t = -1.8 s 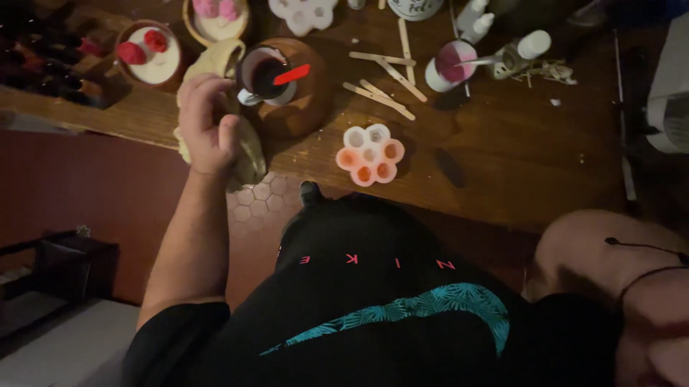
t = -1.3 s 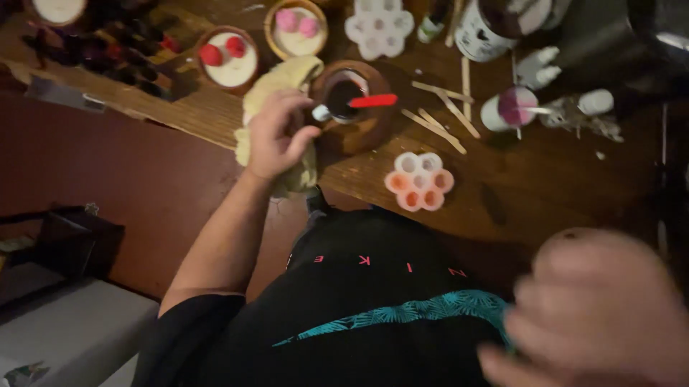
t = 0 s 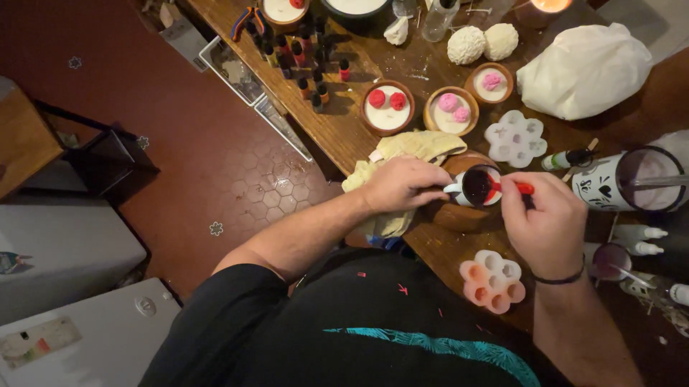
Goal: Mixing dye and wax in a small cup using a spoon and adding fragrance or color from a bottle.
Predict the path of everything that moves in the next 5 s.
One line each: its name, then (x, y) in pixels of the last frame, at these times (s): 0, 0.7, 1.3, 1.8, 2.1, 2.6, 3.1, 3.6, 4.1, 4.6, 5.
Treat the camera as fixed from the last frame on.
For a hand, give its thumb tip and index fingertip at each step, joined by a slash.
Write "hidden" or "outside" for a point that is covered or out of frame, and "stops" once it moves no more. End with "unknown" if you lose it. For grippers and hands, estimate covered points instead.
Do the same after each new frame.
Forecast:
red-handled spoon: (508, 187) (496, 193) (507, 193) (508, 191) (500, 193) (506, 190) (509, 186) (503, 185) (499, 189) stops
right hand: (511, 179)/(506, 184) (497, 185)/(492, 186) (507, 184)/(501, 189) (508, 182)/(505, 190) (501, 185)/(493, 184) (506, 181)/(502, 187) (508, 177)/(504, 183) (505, 177)/(498, 180) (500, 179)/(494, 184) (505, 180)/(501, 187) (504, 180)/(500, 185)

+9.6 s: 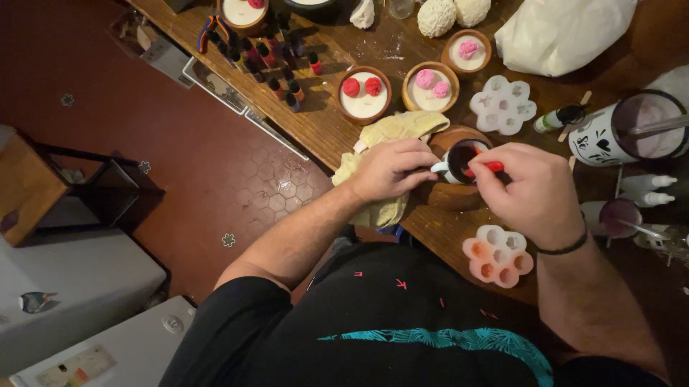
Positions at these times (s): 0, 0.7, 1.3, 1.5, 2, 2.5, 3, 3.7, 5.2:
red-handled spoon: (482, 169) (484, 167) (508, 166) (508, 165) (507, 173) (526, 181) (488, 170) (480, 167) (486, 163)
right hand: (480, 161)/(475, 163) (478, 159)/(477, 162) (504, 159)/(501, 160) (503, 158)/(500, 157) (525, 170)/(515, 169) (547, 182)/(536, 179) (486, 171)/(486, 161) (479, 166)/(478, 161) (484, 162)/(482, 158)

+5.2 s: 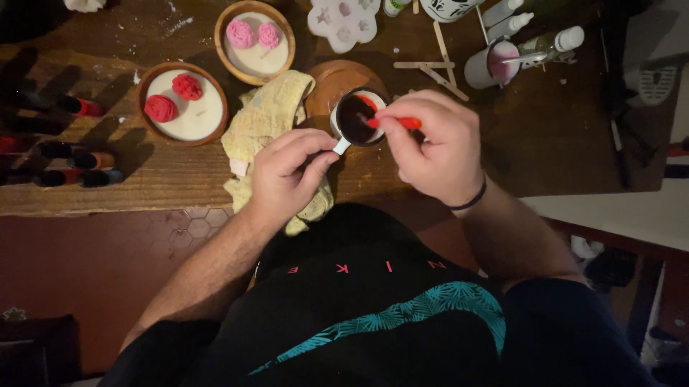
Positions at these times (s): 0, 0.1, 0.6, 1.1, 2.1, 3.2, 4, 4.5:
small dye bottle with green label: (395, 5) (395, 5) (395, 5) (395, 5) (395, 5) (395, 5) outside (460, 4)
dye-stained wooden stick: hidden hidden hidden hidden hidden hidden outside (490, 3)
left hand: (336, 152)/(335, 145) (336, 153)/(336, 145) (335, 152)/(337, 144) (335, 152)/(337, 144) (336, 152)/(338, 145) (326, 120)/(317, 98) (446, 15)/outside (481, 37)/outside
right hand: (385, 116)/(381, 113) (378, 124)/(374, 122) (381, 119)/(376, 116) (391, 111)/(386, 112) (380, 116)/(376, 116) (429, 31)/(429, 2) outside (494, 7)/outside

